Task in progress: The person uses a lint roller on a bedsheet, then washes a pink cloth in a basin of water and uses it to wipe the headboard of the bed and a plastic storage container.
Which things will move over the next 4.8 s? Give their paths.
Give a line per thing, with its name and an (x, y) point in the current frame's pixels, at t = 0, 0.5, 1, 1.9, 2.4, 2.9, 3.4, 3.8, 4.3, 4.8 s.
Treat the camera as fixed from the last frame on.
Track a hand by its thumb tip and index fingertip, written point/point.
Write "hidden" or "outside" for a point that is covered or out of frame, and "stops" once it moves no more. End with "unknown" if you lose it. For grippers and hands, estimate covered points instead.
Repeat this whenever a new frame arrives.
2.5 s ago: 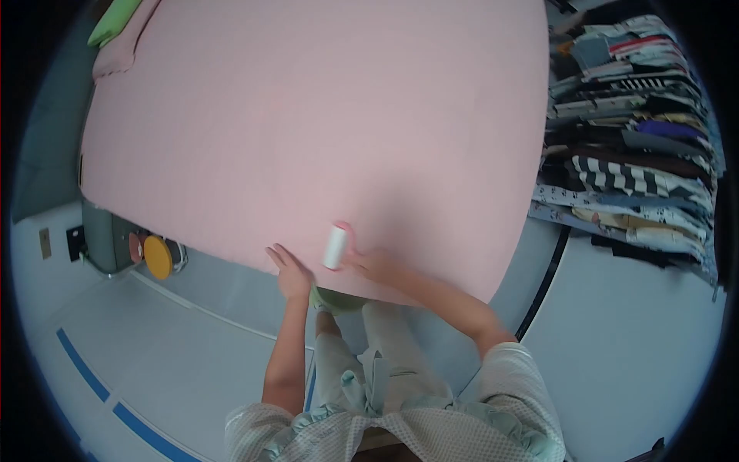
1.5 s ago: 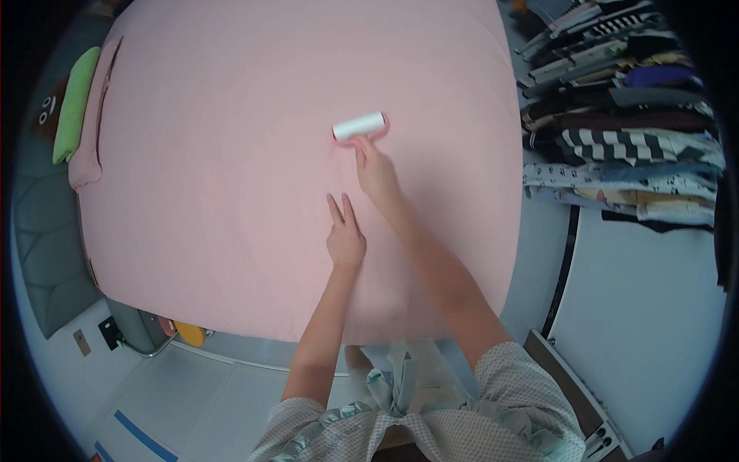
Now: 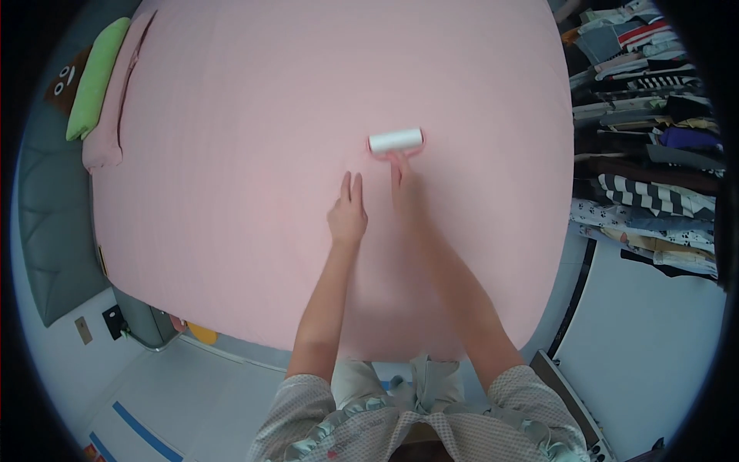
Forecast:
pink-handled lint roller: (396, 144) (392, 140) (449, 311) (330, 187) (424, 318) (281, 288) (260, 285) (261, 289) (250, 287) (233, 274)
left hand: (354, 203)/(357, 176) (358, 204)/(359, 177) (365, 259)/(365, 239) (321, 293)/(315, 272) (323, 312)/(312, 290) (275, 322)/(258, 304) (235, 313)/(227, 295) (233, 312)/(228, 295) (230, 312)/(224, 294) (203, 280)/(198, 259)
right hand: (394, 162)/(391, 153) (393, 164)/(392, 152) (458, 332)/(454, 324) (333, 202)/(332, 191) (439, 334)/(431, 329) (295, 302)/(292, 297) (270, 298)/(270, 291) (269, 303)/(269, 295) (257, 300)/(258, 292) (240, 289)/(240, 281)

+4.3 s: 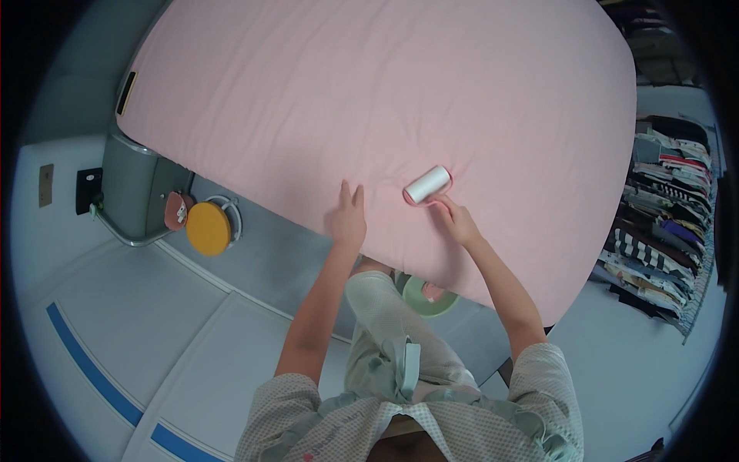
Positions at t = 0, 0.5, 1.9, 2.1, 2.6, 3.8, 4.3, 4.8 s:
pink-handled lint roller: (428, 188) (414, 167) (364, 7) (364, 4) (368, 28) (366, 152) (272, 178) (168, 194)
left hand: (353, 210)/(357, 186) (334, 158)/(346, 130) (314, 62)/(322, 35) (322, 47)/(329, 22) (325, 52)/(332, 29) (307, 139)/(307, 113) (245, 181)/(245, 175) (149, 223)/(142, 217)
right hand: (438, 204)/(432, 197) (422, 185)/(417, 177) (365, 13)/(365, 12) (363, 11)/(363, 10) (366, 38)/(366, 36) (364, 169)/(366, 161) (279, 202)/(275, 188) (175, 210)/(170, 203)

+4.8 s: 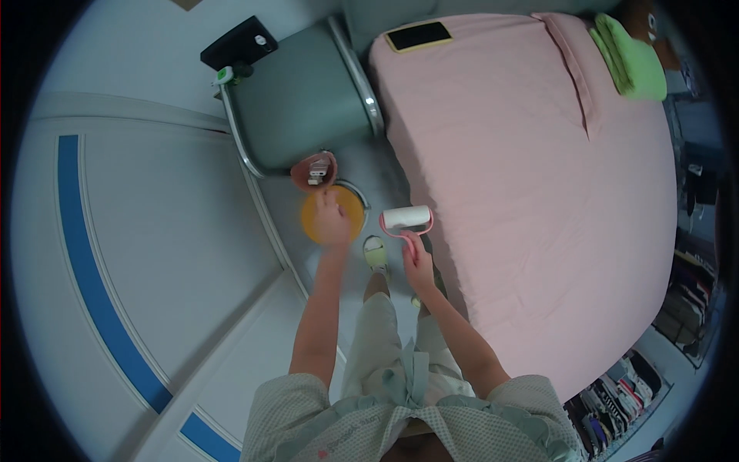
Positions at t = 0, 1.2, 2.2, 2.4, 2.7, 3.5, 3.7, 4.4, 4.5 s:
pink-handled lint roller: (406, 222) (459, 164) (445, 79) (449, 98) (458, 131) (470, 68) (475, 37) (473, 49) (471, 39)
left hand: (338, 207)/(334, 193) (419, 115)/(417, 92) (425, 67)/(421, 63) (427, 58)/(418, 62) (424, 66)/(417, 66) (422, 63)/(413, 67) (432, 61)/(424, 65) (441, 67)/(435, 68) (442, 67)/(436, 68)
right hand: (405, 247)/(403, 233) (461, 186)/(460, 172) (446, 97)/(444, 86) (450, 119)/(452, 107) (454, 150)/(457, 139) (469, 83)/(471, 73) (473, 49)/(476, 42) (472, 61)/(473, 52) (470, 51)/(470, 43)

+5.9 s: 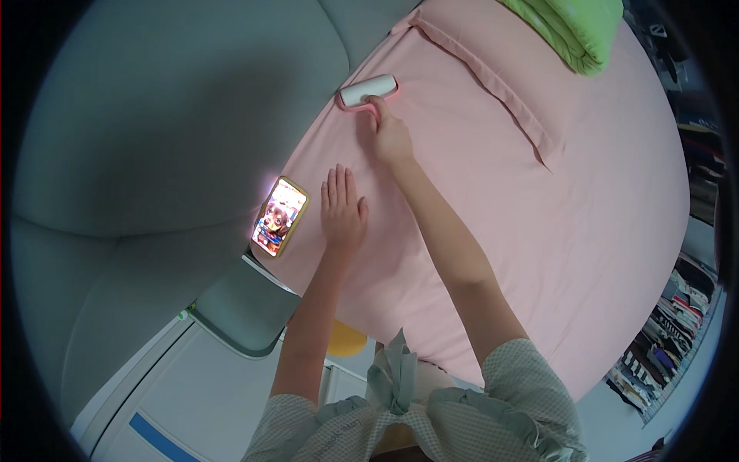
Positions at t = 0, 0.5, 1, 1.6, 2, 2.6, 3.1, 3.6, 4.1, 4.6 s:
pink-handled lint roller: (369, 94) (427, 231) (397, 55) (433, 194) (444, 265) (452, 74) (457, 205) (467, 233) (501, 123) (490, 148)
left hand: (361, 199)/(347, 169) (360, 167)/(342, 142) (364, 173)/(349, 143) (363, 169)/(352, 140) (403, 191)/(400, 162) (399, 187)/(399, 154) (397, 181)/(400, 150) (433, 175)/(445, 148) (427, 185)/(440, 155) (424, 186)/(438, 156)
right hand: (371, 115)/(371, 103) (430, 257)/(431, 239) (396, 70)/(398, 59) (436, 222)/(438, 204) (441, 289)/(446, 273) (449, 91)/(453, 80) (456, 234)/(461, 217) (460, 254)/(468, 241) (492, 136)/(500, 126) (481, 163)/(489, 152)

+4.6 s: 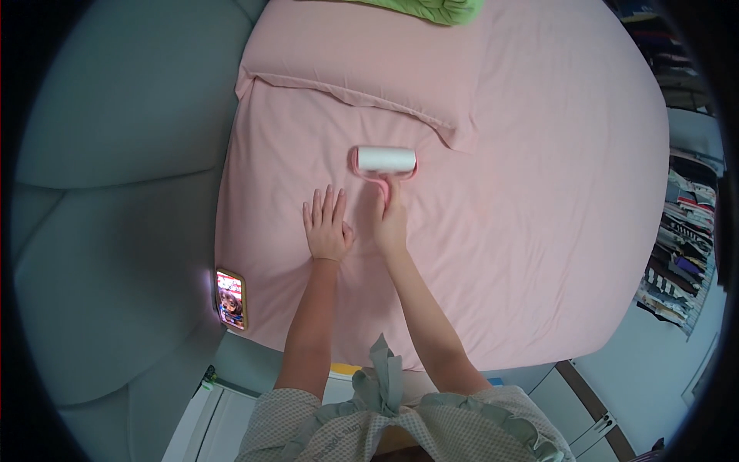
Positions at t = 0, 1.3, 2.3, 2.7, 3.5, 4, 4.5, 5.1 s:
pink-handled lint roller: (386, 164) (376, 290) (318, 267) (374, 300) (299, 280) (403, 340) (275, 304) (364, 335)
left hand: (342, 223)/(342, 190) (309, 272)/(289, 254) (304, 289)/(279, 273) (310, 304)/(286, 290) (307, 308)/(283, 295) (301, 324)/(278, 314) (301, 326)/(277, 316) (300, 331)/(277, 326)
right hand: (379, 187)/(388, 168) (393, 311)/(385, 296) (333, 289)/(324, 273) (392, 319)/(384, 307) (312, 300)/(305, 286) (419, 357)/(412, 345) (290, 317)/(281, 306) (383, 351)/(374, 341)

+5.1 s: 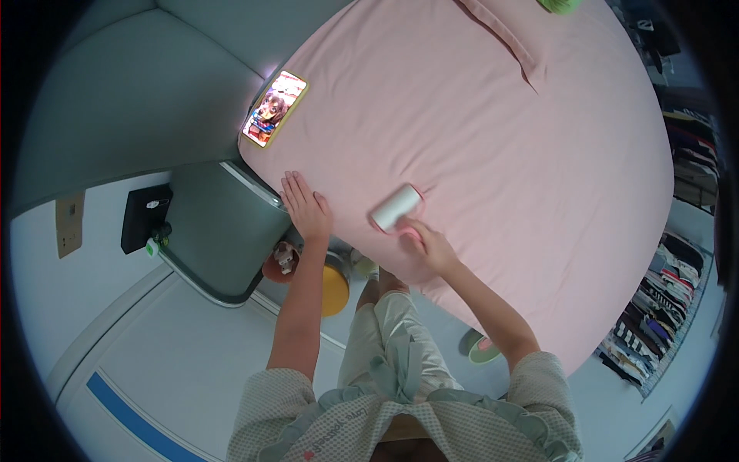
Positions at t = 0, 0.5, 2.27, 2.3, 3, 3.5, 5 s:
pink-handled lint roller: (397, 210) (360, 195) (490, 111) (487, 114) (496, 81) (453, 218) (528, 97)
left hand: (316, 194)/(296, 172) (315, 204)/(294, 184) (430, 153)/(430, 124) (431, 151)/(432, 122) (423, 148)/(428, 118) (428, 142)/(436, 114) (459, 123)/(470, 100)
right hand: (411, 238)/(405, 221) (376, 218)/(367, 202) (485, 129)/(482, 119) (486, 127)/(483, 117) (491, 97)/(489, 84) (443, 243)/(441, 230) (521, 107)/(518, 100)

